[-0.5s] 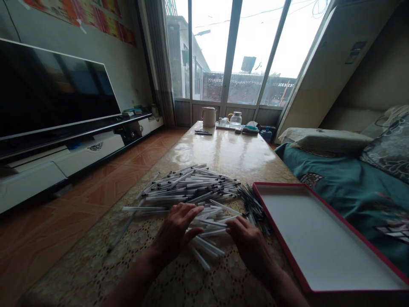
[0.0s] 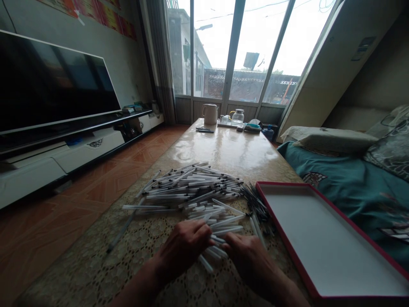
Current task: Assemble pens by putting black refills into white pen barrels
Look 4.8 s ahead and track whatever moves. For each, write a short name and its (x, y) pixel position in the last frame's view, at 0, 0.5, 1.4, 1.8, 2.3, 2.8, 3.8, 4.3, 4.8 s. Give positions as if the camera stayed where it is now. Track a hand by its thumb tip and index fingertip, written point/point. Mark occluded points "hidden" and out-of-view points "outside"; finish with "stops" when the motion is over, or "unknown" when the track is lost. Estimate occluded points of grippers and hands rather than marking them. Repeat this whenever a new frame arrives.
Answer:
white pen barrel: (215, 239) (216, 241) (237, 213) (231, 216) (211, 227) (207, 222) stops
left hand: (214, 241)/(206, 244) (210, 236)/(200, 253) (184, 213)/(177, 228) (184, 215)/(184, 208) (214, 224)/(215, 224) (199, 215)/(200, 217) (208, 221)/(208, 220) stops
right hand: (224, 245)/(230, 255) (221, 246)/(229, 254) (240, 225)/(246, 235) (237, 226)/(232, 232) (228, 233)/(223, 221) (233, 229)/(234, 246) (229, 232)/(229, 235) (231, 229)/(230, 242) (229, 230)/(227, 233)

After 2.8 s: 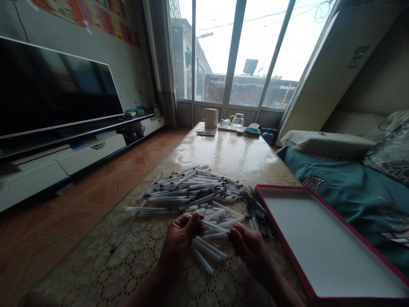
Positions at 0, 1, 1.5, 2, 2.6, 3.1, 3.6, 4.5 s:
white pen barrel: (207, 223) (205, 222) (206, 222) (206, 222) (206, 223) (207, 224) (204, 222) (182, 214)
black pen refill: hidden hidden hidden hidden hidden hidden (225, 230) (252, 199)
left hand: (200, 216)/(201, 218) (208, 222)/(209, 221) (209, 222)/(209, 221) (209, 222)/(209, 221) (210, 223)/(210, 222) (210, 223)/(210, 222) (207, 220)/(207, 220) (186, 208)/(180, 210)
right hand: (233, 230)/(234, 247) (229, 233)/(229, 236) (230, 230)/(229, 244) (229, 231)/(227, 235) (231, 230)/(226, 243) (232, 230)/(221, 234) (227, 235)/(226, 237) (262, 210)/(260, 207)

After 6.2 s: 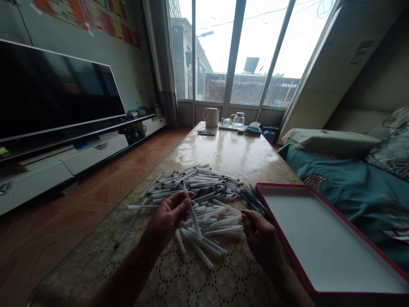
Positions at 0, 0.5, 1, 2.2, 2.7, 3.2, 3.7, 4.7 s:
white pen barrel: (192, 211) (209, 217) (220, 226) (217, 242) (218, 237) (215, 246) (232, 211) (207, 221)
left hand: (192, 201)/(191, 197) (209, 216)/(210, 213) (216, 231)/(225, 225) (216, 240)/(209, 246) (213, 229)/(206, 246) (211, 244)/(205, 256) (181, 213)/(179, 215) (204, 218)/(204, 217)
right hand: (245, 217)/(240, 214) (226, 232)/(222, 228) (233, 229)/(230, 231) (222, 247)/(230, 261) (223, 240)/(229, 248) (217, 251)/(227, 261) (241, 222)/(241, 227) (233, 224)/(230, 241)

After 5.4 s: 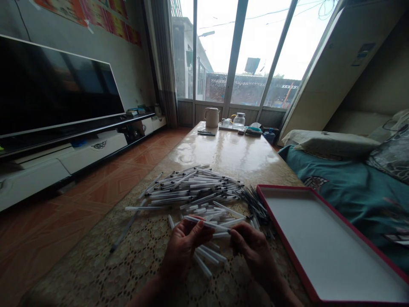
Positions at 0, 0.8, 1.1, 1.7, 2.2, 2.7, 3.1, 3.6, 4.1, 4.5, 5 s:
white pen barrel: (207, 223) (208, 224) (208, 224) (208, 224) (208, 224) (209, 224) (204, 221) (194, 214) (215, 234) (216, 242) (216, 242)
black pen refill: hidden hidden hidden hidden hidden hidden (230, 225) (231, 220) (259, 203) (255, 202) hidden
left hand: (205, 222)/(203, 222) (207, 223)/(204, 222) (207, 223)/(204, 222) (207, 223)/(205, 223) (207, 222)/(205, 223) (207, 223)/(204, 223) (205, 221)/(201, 221) (192, 214)/(189, 213) (217, 236)/(215, 230) (204, 230)/(203, 218) (191, 204)/(195, 204)
right hand: (231, 233)/(231, 240) (233, 230)/(231, 245) (233, 231)/(230, 240) (232, 230)/(231, 241) (231, 231)/(228, 236) (231, 231)/(228, 231) (234, 228)/(234, 227) (243, 223)/(244, 229) (268, 209)/(273, 206) (261, 215)/(260, 213) (257, 217)/(254, 213)

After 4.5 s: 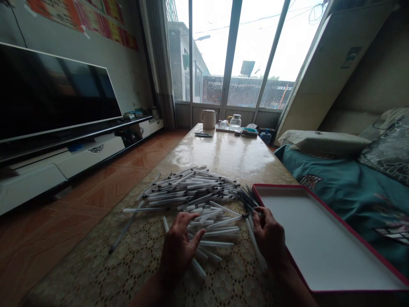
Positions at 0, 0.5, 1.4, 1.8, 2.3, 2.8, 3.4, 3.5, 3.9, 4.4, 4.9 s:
white pen barrel: hidden (193, 201) (194, 198) (215, 234) (213, 248) (212, 247) (214, 248) (232, 225) (222, 224) (212, 233) (205, 221)
left hand: (201, 229)/(200, 217) (188, 204)/(191, 204) (195, 205)/(196, 205) (208, 237)/(208, 243) (210, 249)/(204, 252) (208, 243)/(198, 258) (196, 237)/(187, 252) (179, 216)/(171, 232) (172, 206)/(171, 205) (219, 238)/(220, 234) (201, 220)/(202, 219)
right hand: (255, 213)/(254, 211) (252, 215)/(249, 212) (245, 219)/(243, 213) (218, 245)/(219, 243) (218, 252)/(223, 262) (216, 251)/(222, 258) (225, 248)/(233, 257) (234, 233)/(240, 242) (227, 232)/(225, 240) (222, 236)/(217, 222) (230, 228)/(230, 245)

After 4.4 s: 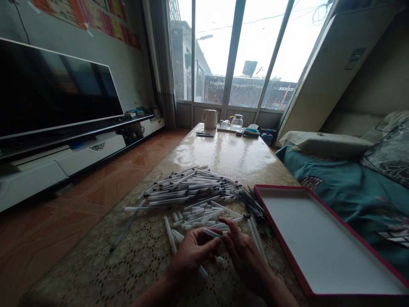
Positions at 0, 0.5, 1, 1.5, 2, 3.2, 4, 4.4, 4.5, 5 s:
white pen barrel: (213, 234) (206, 221) (206, 222) (207, 223) (207, 222) (207, 222) (204, 220) (180, 208) (183, 210) (182, 213)
black pen refill: hidden hidden hidden hidden hidden hidden (226, 227) (232, 212) (249, 203) (254, 199)
left hand: (221, 238)/(222, 234) (203, 220)/(204, 218) (203, 219)/(203, 219) (203, 220)/(203, 220) (204, 219)/(204, 219) (204, 219)/(204, 220) (201, 217)/(200, 217) (177, 208)/(175, 207) (180, 209)/(177, 208) (182, 213)/(177, 211)
right hand: (224, 236)/(218, 222) (232, 228)/(232, 246) (229, 231)/(228, 234) (231, 229)/(232, 244) (231, 229)/(231, 241) (229, 229)/(227, 237) (230, 230)/(228, 231) (250, 218)/(248, 219) (255, 215)/(255, 216) (258, 215)/(260, 209)

